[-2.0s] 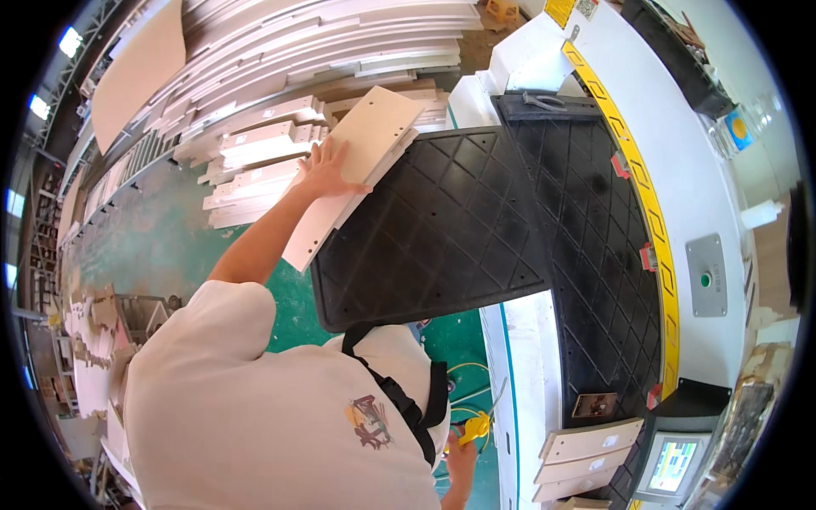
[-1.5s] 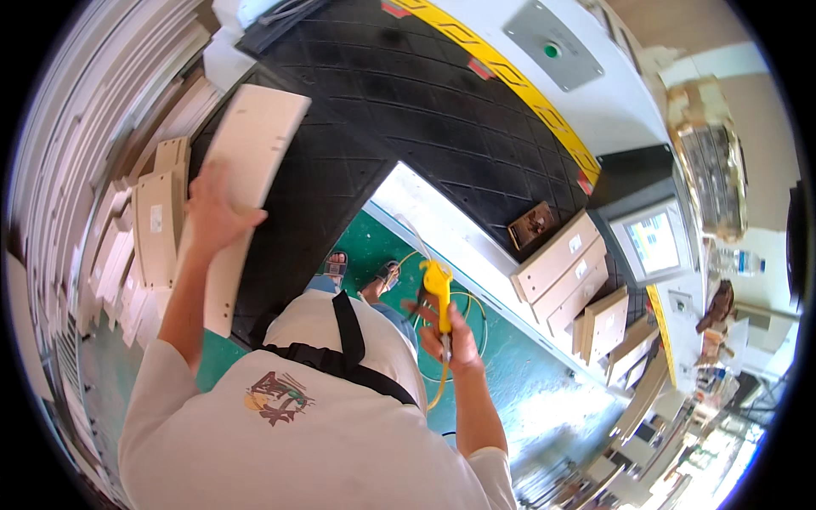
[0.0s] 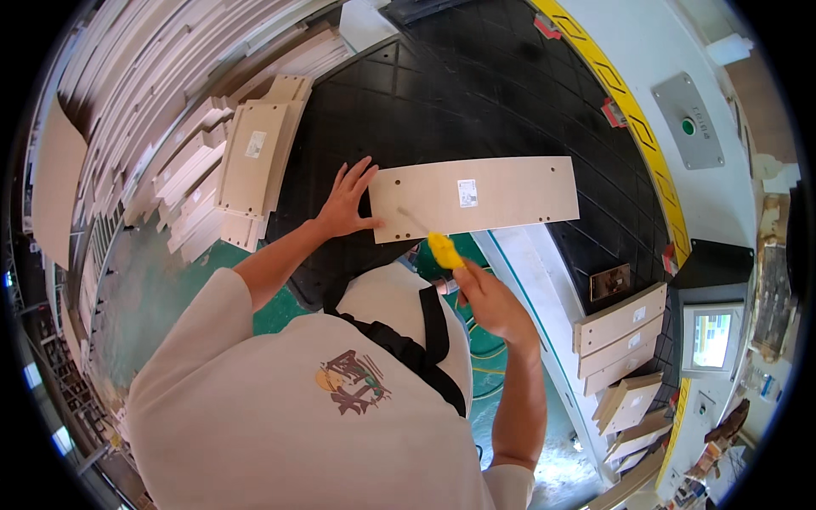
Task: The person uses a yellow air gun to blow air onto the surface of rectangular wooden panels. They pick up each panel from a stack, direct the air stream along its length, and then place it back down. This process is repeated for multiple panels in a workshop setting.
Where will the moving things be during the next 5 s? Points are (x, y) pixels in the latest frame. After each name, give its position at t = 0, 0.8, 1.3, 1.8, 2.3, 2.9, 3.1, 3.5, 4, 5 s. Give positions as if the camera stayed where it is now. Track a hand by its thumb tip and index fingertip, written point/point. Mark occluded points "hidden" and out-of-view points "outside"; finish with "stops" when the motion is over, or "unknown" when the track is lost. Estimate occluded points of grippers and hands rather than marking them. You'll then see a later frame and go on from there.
yellow air gun: (442, 250) (443, 288) (448, 309) (437, 283) (588, 205) (484, 230) (442, 259) (471, 264) (542, 310) (533, 201)
long wooden panel: (474, 195) (479, 191) (491, 183) (479, 137) (476, 133) (469, 137) (469, 137) (473, 145) (493, 189) (469, 170)
left hand: (383, 222)/(376, 167) (395, 246)/(425, 193) (400, 224)/(431, 182) (394, 159)/(405, 130) (394, 154)/(402, 128) (395, 156)/(398, 129) (393, 156)/(397, 131) (398, 165)/(398, 142) (417, 242)/(440, 206) (385, 213)/(364, 159)
right hand: (467, 260)/(465, 262) (461, 312)/(466, 307) (466, 338)/(452, 326) (457, 310)/(445, 300) (585, 219)/(570, 224) (501, 247)/(491, 271) (459, 277)/(456, 273) (469, 292)/(464, 285) (532, 331)/(535, 322) (533, 216)/(527, 233)

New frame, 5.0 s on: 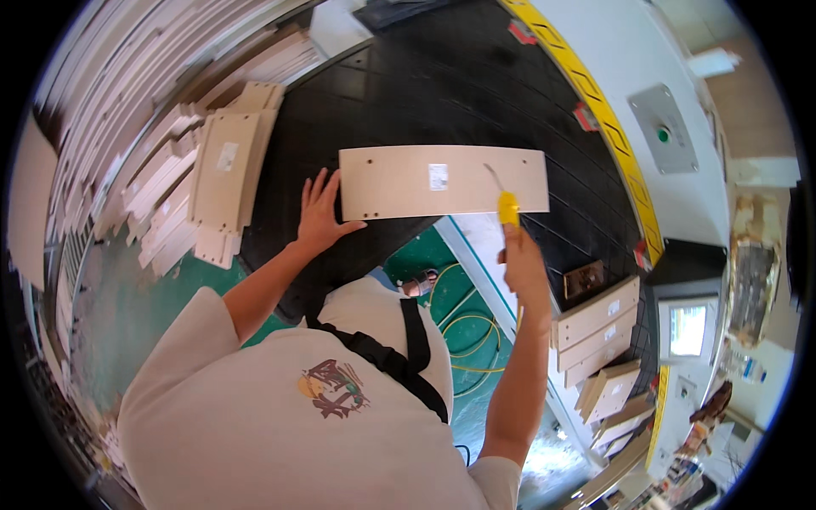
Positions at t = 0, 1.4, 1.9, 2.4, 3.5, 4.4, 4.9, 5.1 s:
yellow air gun: (509, 210) (537, 280) (536, 284) (558, 245) (553, 279) (405, 444) (381, 414) (387, 396)
long wooden panel: (444, 180) (509, 129) (542, 103) (551, 103) (546, 96) (553, 95) stops
left hand: (361, 224)/(339, 171) (488, 159)/(471, 115) (527, 105)/(519, 70) (541, 105)/(524, 68) (540, 104)/(518, 82) (526, 163)/(531, 140) (528, 164)/(531, 143) unknown
right hand: (510, 225)/(503, 241) (533, 299)/(514, 287) (524, 297)/(517, 280) (539, 266)/(530, 247) (531, 290)/(530, 274) (400, 454)/(401, 449) (367, 416)/(360, 414) (373, 397)/(365, 397)

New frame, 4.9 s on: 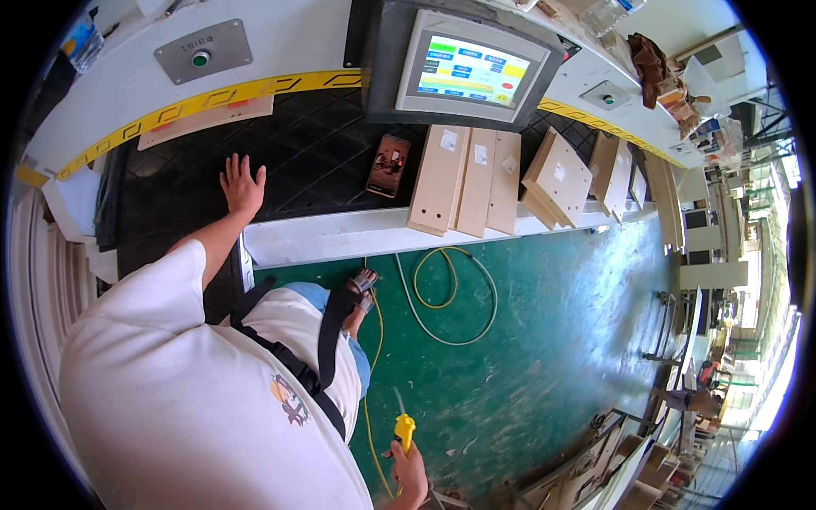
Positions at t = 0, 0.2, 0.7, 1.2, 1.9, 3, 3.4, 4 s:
yellow air gun: (404, 428) (397, 410) (398, 380) (401, 394) (409, 377) (413, 383) (404, 386) (402, 384)
right hand: (393, 441)/(392, 443) (387, 423)/(386, 428) (392, 392)/(391, 396) (399, 405)/(396, 407) (422, 388)/(383, 385) (405, 398)/(394, 381) (387, 400)/(391, 381) (386, 396)/(386, 388)

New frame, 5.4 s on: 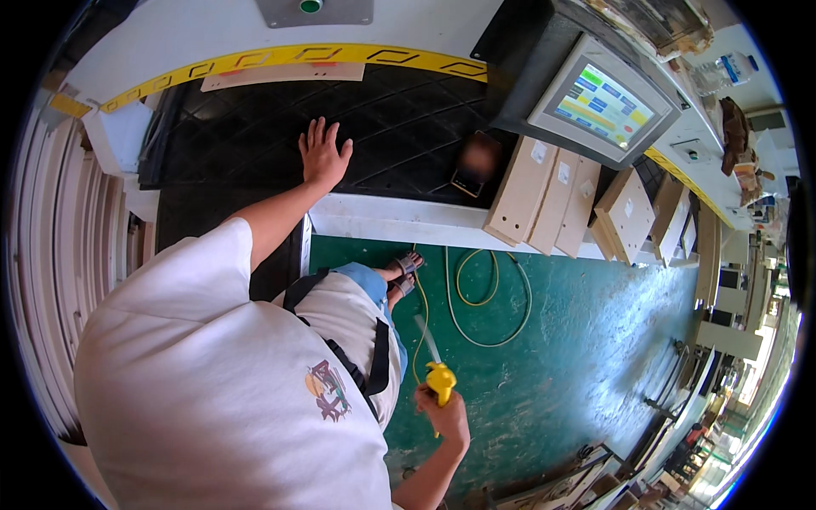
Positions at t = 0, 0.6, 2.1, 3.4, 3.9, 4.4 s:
yellow air gun: (441, 381) (451, 376) (437, 276) (303, 173) (270, 198) (369, 157)
long wooden panel: (282, 74) (282, 74) (286, 88) (296, 153) (299, 155) (306, 152)
left hand: (348, 141)/(335, 122) (350, 141)/(336, 123) (299, 125)/(283, 95) (218, 181)/(218, 164) stops
right hand: (421, 394)/(422, 391) (427, 388)/(428, 385) (423, 308)/(419, 298) (311, 184)/(320, 188) (284, 213)/(292, 200) (359, 181)/(372, 168)

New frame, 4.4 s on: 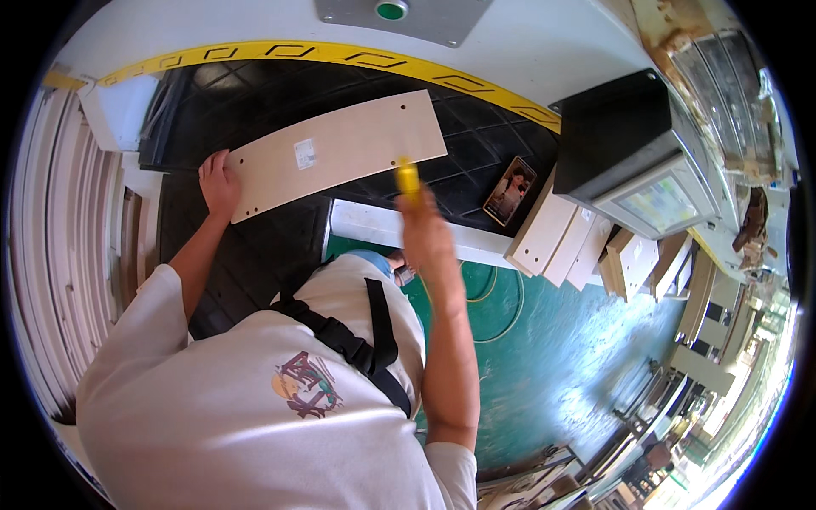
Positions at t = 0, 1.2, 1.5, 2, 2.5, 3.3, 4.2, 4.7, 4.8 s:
yellow air gun: (408, 180) (398, 272) (520, 364) (444, 324) (440, 296) (438, 498) outside outside outside
long wooden panel: (329, 148) (402, 165) (400, 165) (401, 165) (435, 209) (518, 501) outside outside outside
left hand: (223, 167)/(225, 149) (334, 222)/(317, 197) (333, 214)/(316, 191) (341, 206)/(323, 184) (399, 234)/(398, 225) (504, 477)/(509, 469) outside stops
right hand: (396, 208)/(409, 191) (392, 297)/(387, 285) (515, 369)/(510, 348) (430, 329)/(432, 316) (422, 310)/(423, 301) (428, 491)/(435, 490) outside outside outside

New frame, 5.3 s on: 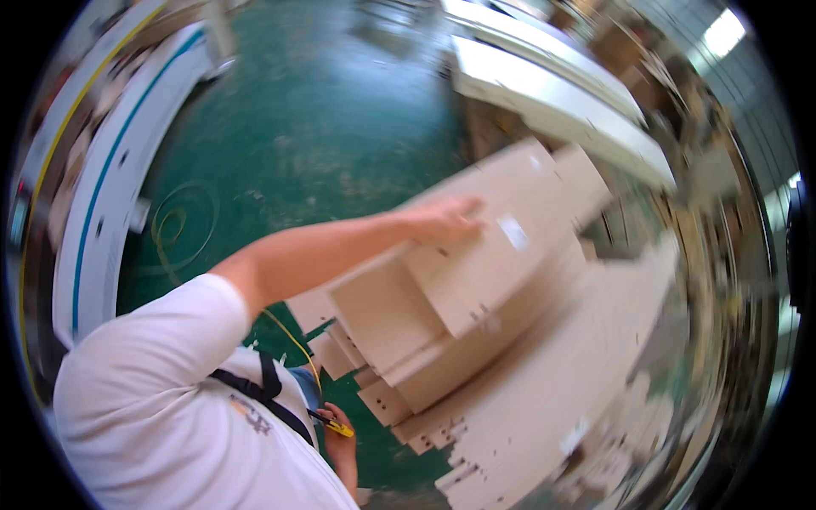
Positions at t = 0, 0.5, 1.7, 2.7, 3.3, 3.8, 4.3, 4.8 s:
yellow air gun: (338, 427) (325, 373) (80, 268) (54, 294) (59, 330) (56, 311) (58, 290) (57, 305)
short grooved wooden panel: hidden (75, 419) (92, 422) (61, 333) (65, 334) (59, 334) stops
left hand: (473, 222)/(470, 197) (205, 261)/(208, 251) (95, 411)/(90, 428) (82, 344)/(74, 355) (85, 349)/(72, 361) (82, 345)/(73, 359) (82, 345)/(75, 359) (81, 341)/(72, 348)
right hand: (325, 417)/(326, 407) (282, 356)/(282, 344) (77, 264)/(89, 284) (51, 294)/(58, 291) (55, 321)/(63, 321) (54, 310)/(60, 308) (56, 291)/(63, 287) (55, 304)/(62, 303)

